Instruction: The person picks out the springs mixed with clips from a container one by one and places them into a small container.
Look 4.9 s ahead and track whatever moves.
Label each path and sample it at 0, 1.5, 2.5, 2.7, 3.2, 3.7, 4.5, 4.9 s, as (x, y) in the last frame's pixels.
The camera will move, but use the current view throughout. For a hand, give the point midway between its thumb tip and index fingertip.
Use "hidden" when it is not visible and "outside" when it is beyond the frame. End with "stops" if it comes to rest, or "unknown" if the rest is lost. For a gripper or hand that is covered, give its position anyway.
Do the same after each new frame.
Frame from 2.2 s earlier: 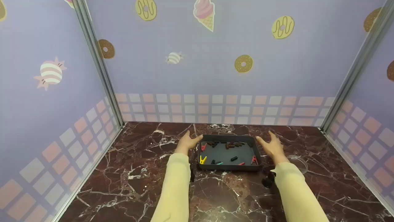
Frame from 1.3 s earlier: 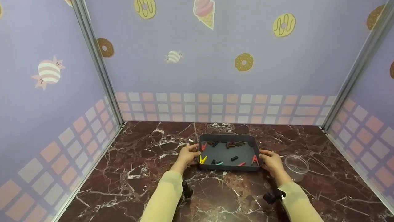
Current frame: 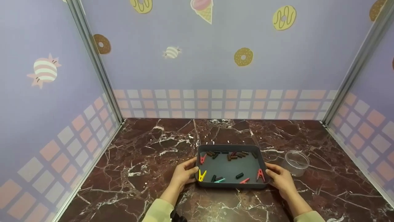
small black spring: (239, 176) (239, 176) (237, 176) (236, 175) (235, 178) (236, 174) (253, 162) (272, 156)
right hand: (263, 164) (263, 170) (236, 173) (233, 174) (233, 176) (234, 173) (251, 160) (269, 153)

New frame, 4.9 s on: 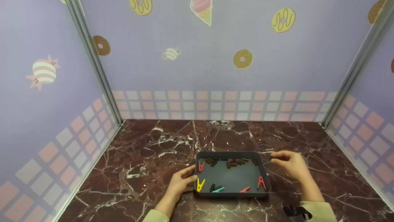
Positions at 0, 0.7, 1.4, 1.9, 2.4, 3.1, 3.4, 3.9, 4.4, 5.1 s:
small black spring: (271, 158) (291, 160) (290, 171) (290, 171) (290, 171) hidden hidden hidden hidden hidden
right hand: (268, 155) (290, 157) (292, 158) (292, 158) (286, 153) (254, 157) (237, 166) (212, 180) (208, 185) (208, 184)

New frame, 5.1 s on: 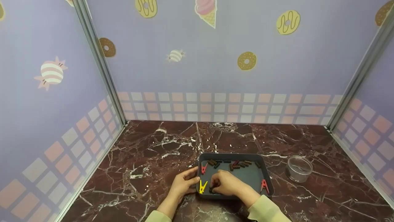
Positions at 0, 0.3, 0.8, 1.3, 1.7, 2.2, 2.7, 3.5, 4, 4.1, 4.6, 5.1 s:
small black spring: (212, 188) (212, 186) (219, 176) (233, 173) (240, 169) (255, 160) (280, 155) (295, 161) (295, 174) (295, 174) hidden hidden
right hand: (210, 186) (210, 184) (217, 175) (230, 171) (238, 167) (253, 157) (278, 153) (294, 159) (294, 160) (294, 160) (294, 159) (285, 155)

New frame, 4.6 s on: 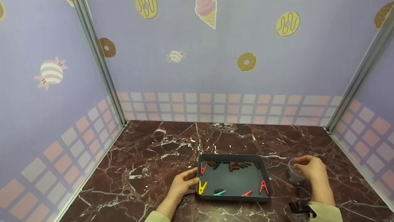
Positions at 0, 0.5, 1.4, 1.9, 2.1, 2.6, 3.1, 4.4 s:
small black spring: (219, 191) (219, 191) (219, 191) (219, 191) (219, 191) (218, 188) (219, 186) (235, 173)
right hand: (293, 160) (284, 156) (245, 164) (224, 178) (219, 184) (216, 185) (217, 183) (233, 172)

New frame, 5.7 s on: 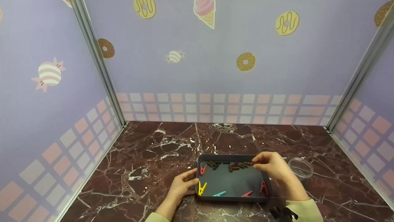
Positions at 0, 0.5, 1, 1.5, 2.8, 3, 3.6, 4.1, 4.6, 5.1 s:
small black spring: (253, 163) (268, 159) (283, 157) (295, 160) (296, 167) (296, 177) hidden hidden hidden hidden
right hand: (251, 161) (264, 157) (281, 155) (292, 158) (294, 162) (294, 160) (286, 157) (271, 155) (251, 157) (247, 163)

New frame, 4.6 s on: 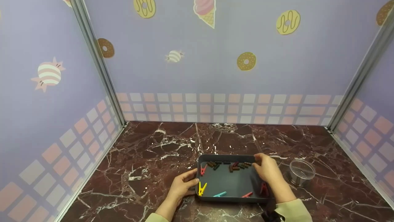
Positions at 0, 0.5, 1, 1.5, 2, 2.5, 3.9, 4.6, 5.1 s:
small brown spring: hidden hidden hidden hidden (251, 172) (247, 168) (248, 167) (258, 163) (267, 161)
right hand: (252, 158) (247, 164) (251, 168) (252, 167) (249, 169) (244, 166) (246, 167) (256, 162) (264, 159)

